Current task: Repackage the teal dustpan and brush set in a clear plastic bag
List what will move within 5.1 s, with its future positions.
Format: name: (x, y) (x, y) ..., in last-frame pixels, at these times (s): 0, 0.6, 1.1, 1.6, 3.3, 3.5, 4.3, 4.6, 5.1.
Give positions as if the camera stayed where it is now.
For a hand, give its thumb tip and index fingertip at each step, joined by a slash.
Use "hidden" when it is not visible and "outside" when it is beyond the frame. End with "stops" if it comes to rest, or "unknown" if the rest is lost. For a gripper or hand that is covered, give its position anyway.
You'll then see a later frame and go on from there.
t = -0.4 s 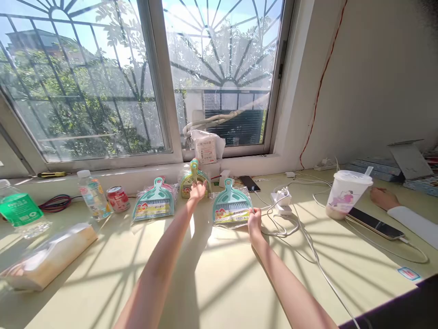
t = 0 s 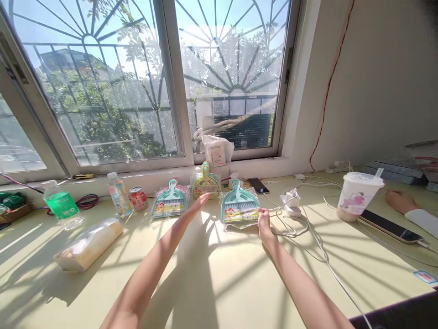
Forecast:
teal dustpan: (226, 209) (193, 219) (197, 219) (218, 206) (194, 234) (195, 235) (201, 239) (216, 252) (220, 250)
teal hand brush: (225, 206) (192, 216) (196, 217) (216, 203) (235, 231) (235, 237) (235, 237) (222, 250) (220, 255)
colorful paper label: (227, 221) (188, 239) (191, 235) (216, 222) (242, 234) stops
clear plastic bag: (226, 212) (187, 228) (189, 228) (116, 220) (118, 233) stops
left hand: (209, 195)/(213, 199) (189, 226)/(185, 224) (178, 215)/(187, 220) (140, 223)/(151, 216) (182, 223)/(179, 232) unknown

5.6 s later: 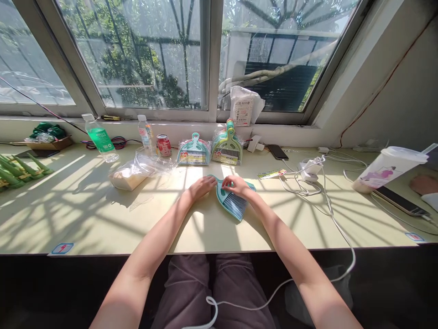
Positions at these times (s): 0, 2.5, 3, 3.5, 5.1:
teal dustpan: (233, 199) hidden (214, 175) hidden (215, 168)
teal hand brush: (233, 201) hidden (214, 172) hidden (214, 166)
colorful paper label: (272, 174) (236, 162) (217, 182) hidden (215, 175)
right hand: (222, 188)/(222, 189) (241, 163)/(239, 165) (230, 180)/(228, 180) (230, 173)/(225, 172) (218, 173)/(221, 173)

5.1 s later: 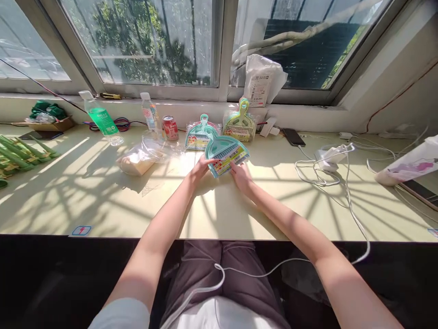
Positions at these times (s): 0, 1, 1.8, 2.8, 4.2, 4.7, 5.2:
teal dustpan: (226, 154) (224, 156) (232, 153) (227, 154) (227, 154) (232, 147) (236, 147)
teal hand brush: (224, 151) (222, 154) (230, 150) (226, 150) (225, 151) (231, 144) (234, 144)
colorful paper label: (229, 162) (228, 162) (237, 159) (232, 160) (232, 160) (235, 155) (240, 154)
clear plastic bag: (161, 151) (162, 153) hidden (159, 143) (199, 137) (230, 133) (236, 136)
left hand: (221, 159)/(220, 148) (186, 154)/(183, 150) unknown
right hand: (228, 158)/(231, 158) (225, 165)/(230, 162) (231, 159)/(238, 160) (227, 161)/(232, 160) (228, 163)/(232, 159) (231, 158)/(240, 156) (239, 154)/(250, 142)

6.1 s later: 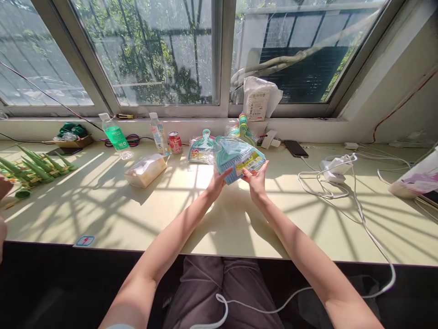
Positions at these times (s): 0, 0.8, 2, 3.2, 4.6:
teal dustpan: (238, 158) (221, 175) (222, 172) (229, 171) (232, 160)
teal hand brush: (237, 156) (219, 173) (221, 169) (227, 167) (230, 158)
colorful paper label: (242, 166) (229, 178) (232, 175) (238, 174) (237, 169)
clear plastic bag: (237, 155) (219, 176) (221, 174) (229, 172) (232, 160)
left hand: (235, 165)/(228, 154) (219, 169)/(227, 166) (228, 178)/(230, 178) (233, 177)/(235, 167) (215, 156)/(230, 154)
right hand: (241, 164)/(265, 156) (226, 178)/(238, 156) (229, 174)/(243, 158) (233, 172)/(249, 159) (238, 168)/(263, 157)

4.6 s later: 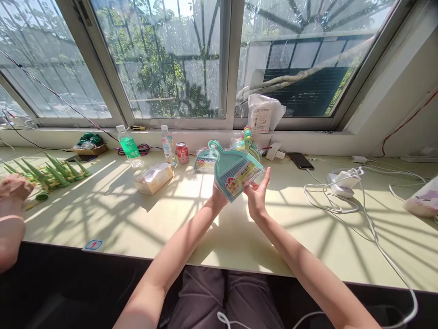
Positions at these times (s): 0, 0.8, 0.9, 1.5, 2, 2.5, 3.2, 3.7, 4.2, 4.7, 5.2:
teal dustpan: (237, 171) (247, 165) (245, 166) (222, 169) (230, 181) (235, 182) (244, 174) (228, 173) (205, 158) (210, 162) (210, 162)
teal hand brush: (235, 168) (245, 163) (243, 164) (221, 167) (229, 179) (234, 178) (245, 170) (229, 170) (207, 157) (210, 160) (210, 160)
colorful paper label: (242, 179) (251, 175) (249, 176) (226, 177) (232, 189) (236, 189) (245, 182) (229, 183) (206, 166) (209, 169) (209, 169)
clear plastic bag: (237, 171) (248, 166) (246, 167) (222, 172) (230, 184) (234, 185) (244, 177) (227, 175) (204, 158) (210, 162) (210, 162)
lime green dustpan and brush set: (250, 147) (250, 147) (250, 147) (250, 147) (250, 147) (250, 147) (250, 147) (250, 147) (250, 147) (236, 150) (281, 159)
clear plastic bag: (251, 148) (251, 148) (251, 148) (251, 148) (251, 148) (251, 148) (251, 148) (251, 148) (251, 148) (240, 160) (269, 169)
left hand: (220, 166)/(235, 165) (243, 178)/(239, 175) (242, 178)/(238, 176) (215, 175)/(215, 172) (226, 186)/(227, 182) unknown
right hand: (242, 178)/(267, 168) (249, 177)/(270, 170) (247, 177)/(267, 169) (249, 183)/(241, 168) (244, 180)/(244, 182) (245, 183)/(249, 176) (256, 179)/(261, 178) (239, 182)/(249, 180) (215, 165)/(220, 160) (251, 173)/(259, 168) (276, 178)/(277, 183)

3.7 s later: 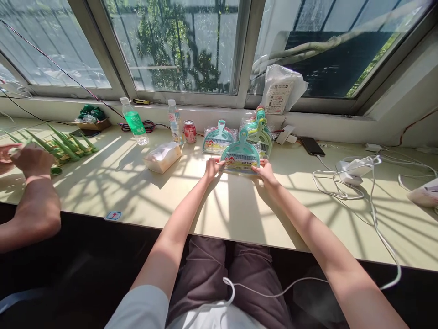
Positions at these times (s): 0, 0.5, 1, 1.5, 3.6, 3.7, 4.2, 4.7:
teal dustpan: (242, 154) (216, 137) (222, 141) (222, 141) (222, 141) (222, 141) (222, 141) (217, 144)
teal hand brush: (242, 152) (217, 136) (220, 140) (220, 140) (220, 140) (220, 140) (220, 140) (216, 142)
colorful paper label: (240, 164) (216, 146) (220, 149) (220, 149) (220, 149) (220, 149) (220, 149) (212, 154)
clear plastic bag: (242, 156) (216, 137) (223, 142) (223, 142) (223, 142) (223, 142) (223, 142) (219, 145)
lime green dustpan and brush set: (259, 137) (259, 137) (254, 143) (281, 151) (268, 162) (267, 167) (296, 147) (304, 155)
clear plastic bag: (260, 139) (260, 139) (253, 145) (276, 155) (249, 162) (243, 163) (175, 153) (175, 155)
left hand: (226, 161)/(223, 161) (203, 147)/(201, 140) (206, 144)/(206, 134) (218, 142)/(217, 137) (228, 141)/(228, 142) (235, 147)/(230, 143) (173, 140)/(164, 130) (218, 162)/(221, 158)
right hand: (247, 164)/(257, 162) (224, 146)/(228, 141) (260, 155)/(268, 151) (285, 162)/(285, 167) (267, 170)/(266, 165) (265, 173)/(264, 169) (281, 160)/(286, 159) (292, 165)/(299, 168)

